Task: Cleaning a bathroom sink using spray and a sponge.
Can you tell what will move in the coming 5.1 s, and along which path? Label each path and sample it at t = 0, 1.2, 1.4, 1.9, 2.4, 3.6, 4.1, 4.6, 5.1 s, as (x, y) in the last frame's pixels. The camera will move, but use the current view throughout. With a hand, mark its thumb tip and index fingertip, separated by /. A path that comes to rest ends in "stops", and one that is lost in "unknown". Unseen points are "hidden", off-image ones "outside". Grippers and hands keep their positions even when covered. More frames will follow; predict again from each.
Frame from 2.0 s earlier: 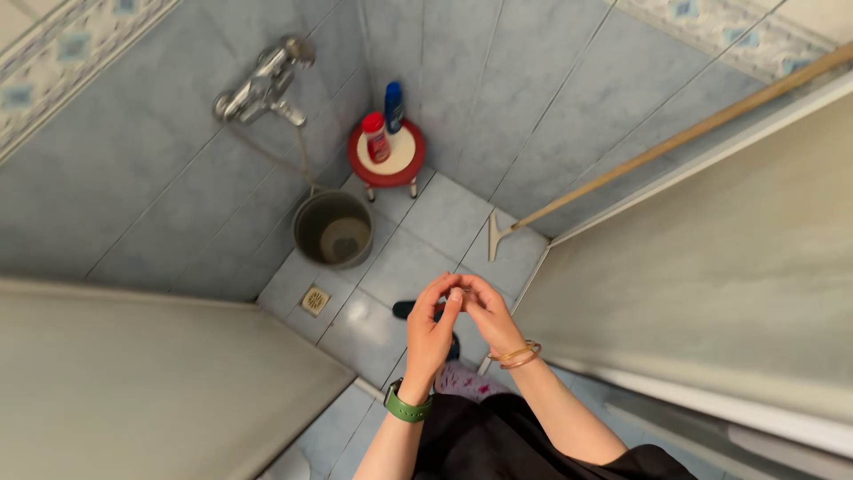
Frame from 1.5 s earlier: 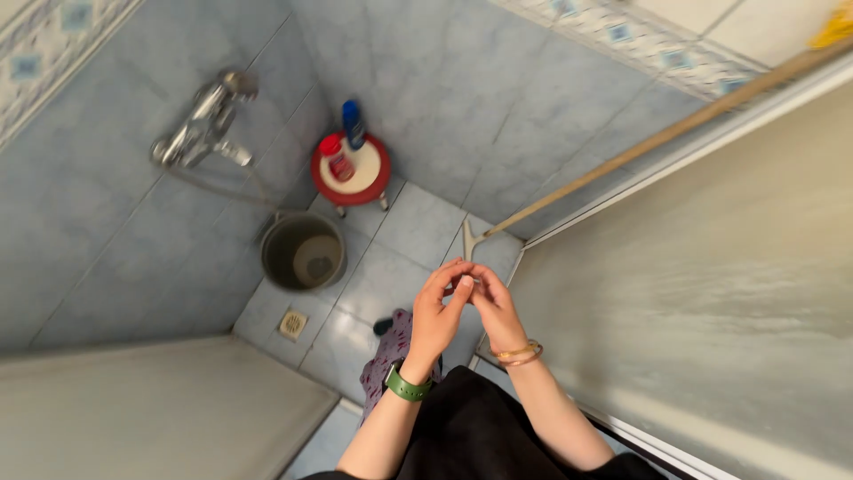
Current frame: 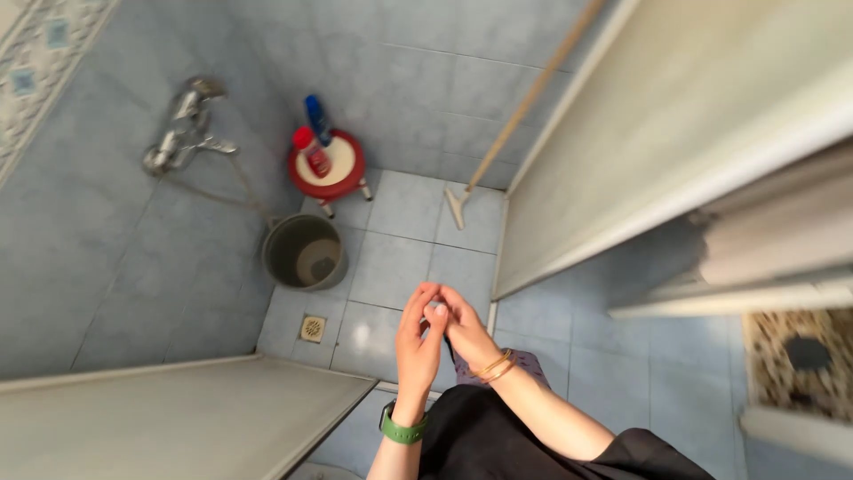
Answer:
left hand: (441, 306)/(434, 284) outside outside outside outside outside outside outside outside
right hand: (429, 306)/(420, 290) outside outside outside outside outside outside outside outside

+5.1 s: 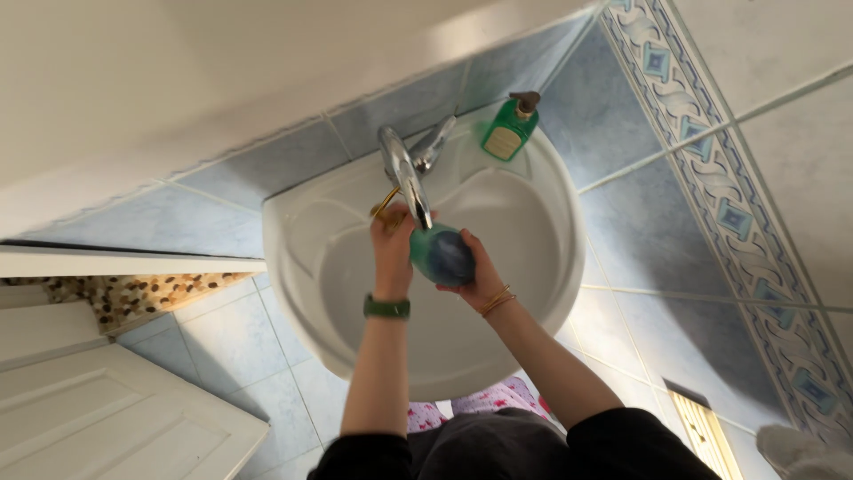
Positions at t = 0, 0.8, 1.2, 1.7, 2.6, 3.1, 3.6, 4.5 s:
blue soap dispenser with gold pump: (435, 249) (392, 234) (308, 224) (292, 212) (300, 223) stops
green soap bottle with brown pump: (509, 128) (509, 128) (509, 128) (503, 131) (440, 258) (397, 249) (410, 248) (415, 258)
left hand: (413, 205)/(411, 199) (417, 238)/(375, 214) (338, 223)/(277, 210) (323, 215)/(266, 199) (438, 223)/(422, 221) (412, 248)/(378, 223) (427, 252)/(399, 229) (433, 260)/(403, 234)
right hand: (467, 231)/(445, 240) (431, 222)/(411, 234) (482, 193)/(480, 184) (495, 145)/(514, 118) (448, 227)/(445, 229) (427, 230)/(414, 236) (438, 224)/(434, 231) (434, 226)/(426, 245)

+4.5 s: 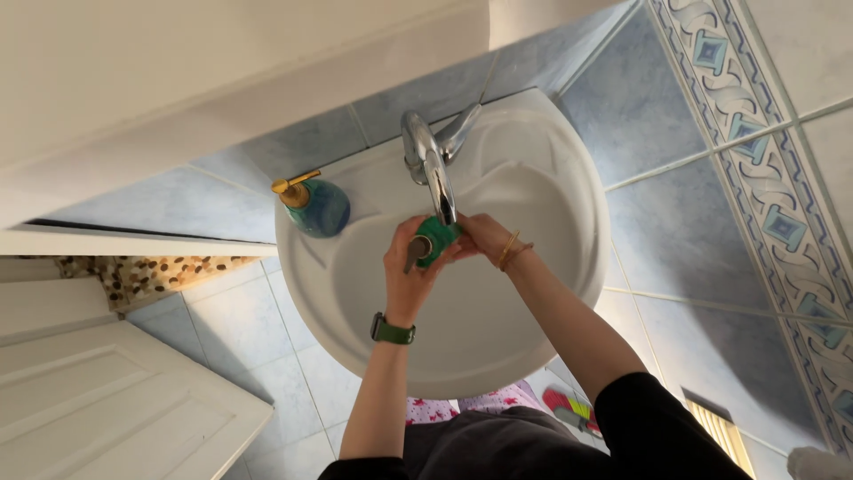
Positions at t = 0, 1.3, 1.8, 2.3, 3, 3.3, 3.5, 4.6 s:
blue soap dispenser with gold pump: (316, 205) (316, 205) (316, 205) (351, 204) outside outside outside outside
green soap bottle with brown pump: (433, 240) (422, 254) (481, 266) (570, 379) outside outside outside outside
left hand: (454, 243)/(424, 214) (448, 254)/(407, 238) (358, 229)/(283, 218) (372, 223)/(323, 181) outside outside outside outside
right hand: (453, 208)/(443, 227) (481, 186)/(469, 121) (469, 285)/(477, 243) (538, 389)/(583, 360) outside outside outside outside

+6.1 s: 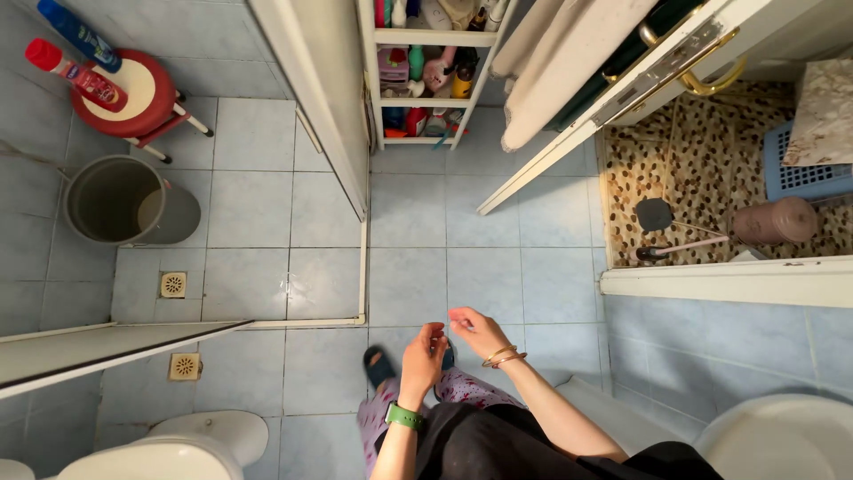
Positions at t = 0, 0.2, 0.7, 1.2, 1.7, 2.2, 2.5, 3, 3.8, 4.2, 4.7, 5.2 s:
orange sponge: (395, 133) (395, 133) (395, 133) (395, 133) (401, 136) (427, 140) (431, 147) (435, 151) (438, 165) (460, 182) (523, 231) (564, 333)
blue spray bottle: hidden hidden hidden hidden (407, 117) (407, 117) (407, 117) (407, 116) (418, 133) (434, 131) (531, 166) (682, 280)
left hand: (443, 336)/(440, 326) (434, 311)/(430, 301) (423, 223)/(418, 214) (417, 176)/(414, 166) (408, 148)/(405, 139) (430, 157)/(429, 146) (408, 118)/(398, 111) (409, 112)/(400, 107) (430, 136)/(410, 131) (453, 140)/(421, 139) (527, 194)/(529, 171) (663, 307)/(674, 292)
right hand: (453, 324)/(451, 313) (453, 296)/(451, 285) (435, 216)/(433, 211) (432, 177)/(432, 173) (432, 162)/(432, 157) (430, 156)/(429, 134) (429, 155)/(432, 146) (432, 159)/(435, 150) (437, 171)/(437, 165) (459, 186)/(453, 184) (524, 232)/(502, 230) (575, 317)/(557, 305)

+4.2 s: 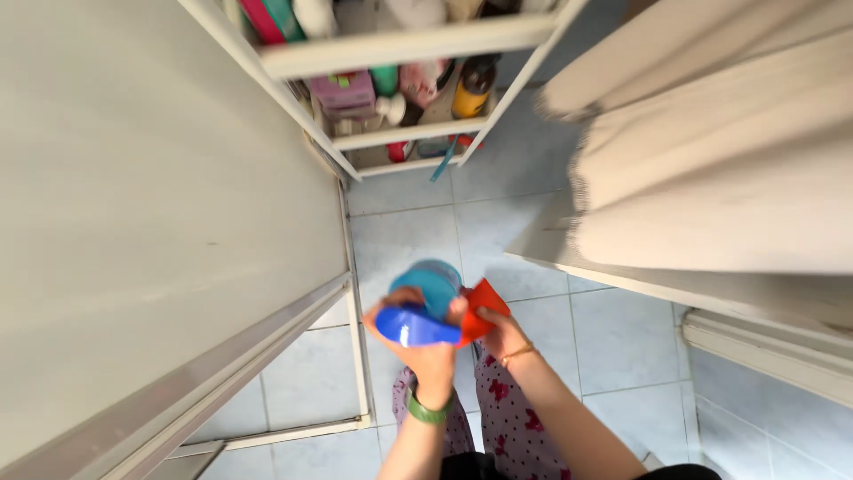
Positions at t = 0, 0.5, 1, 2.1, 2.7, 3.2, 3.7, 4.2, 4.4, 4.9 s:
orange sponge: (482, 309) outside outside outside outside outside outside outside outside outside
blue spray bottle: (421, 307) outside hidden outside hidden hidden hidden outside outside outside
left hand: (465, 302)/(395, 303) outside unknown
right hand: (480, 308)/(468, 288) outside/(587, 477) outside outside outside outside outside outside outside outside

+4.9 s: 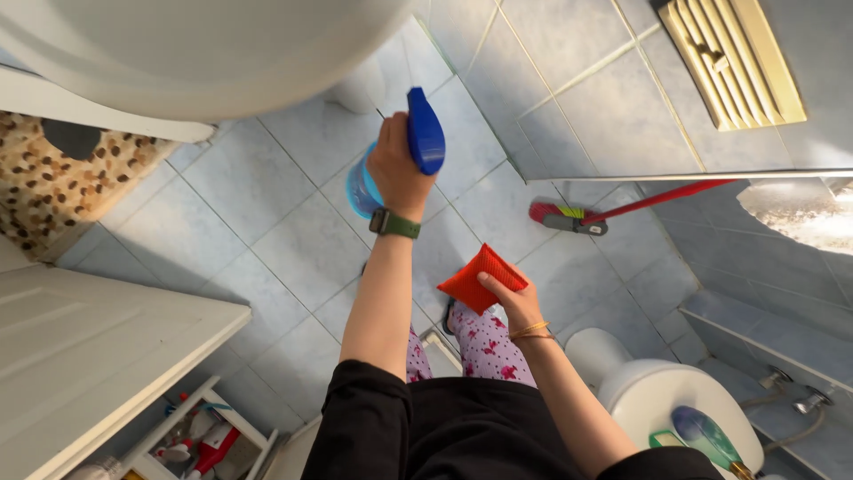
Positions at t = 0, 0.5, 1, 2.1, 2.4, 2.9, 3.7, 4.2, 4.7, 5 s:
orange sponge: (481, 280) (469, 264) (475, 283) (648, 456) outside outside outside outside (642, 373) (417, 261)
blue spray bottle: (397, 157) (362, 190) (371, 204) (669, 444) outside outside outside outside outside hidden
left hand: (431, 142)/(415, 121) (377, 172)/(362, 181) (378, 194)/(368, 199) outside outside outside outside outside (623, 356)/(652, 364) (386, 274)/(409, 224)
right hand: (485, 276)/(487, 265) (473, 260)/(474, 250) (479, 278)/(482, 266) (674, 477)/(656, 456) outside outside outside outside (683, 343)/(707, 325) (472, 236)/(482, 197)

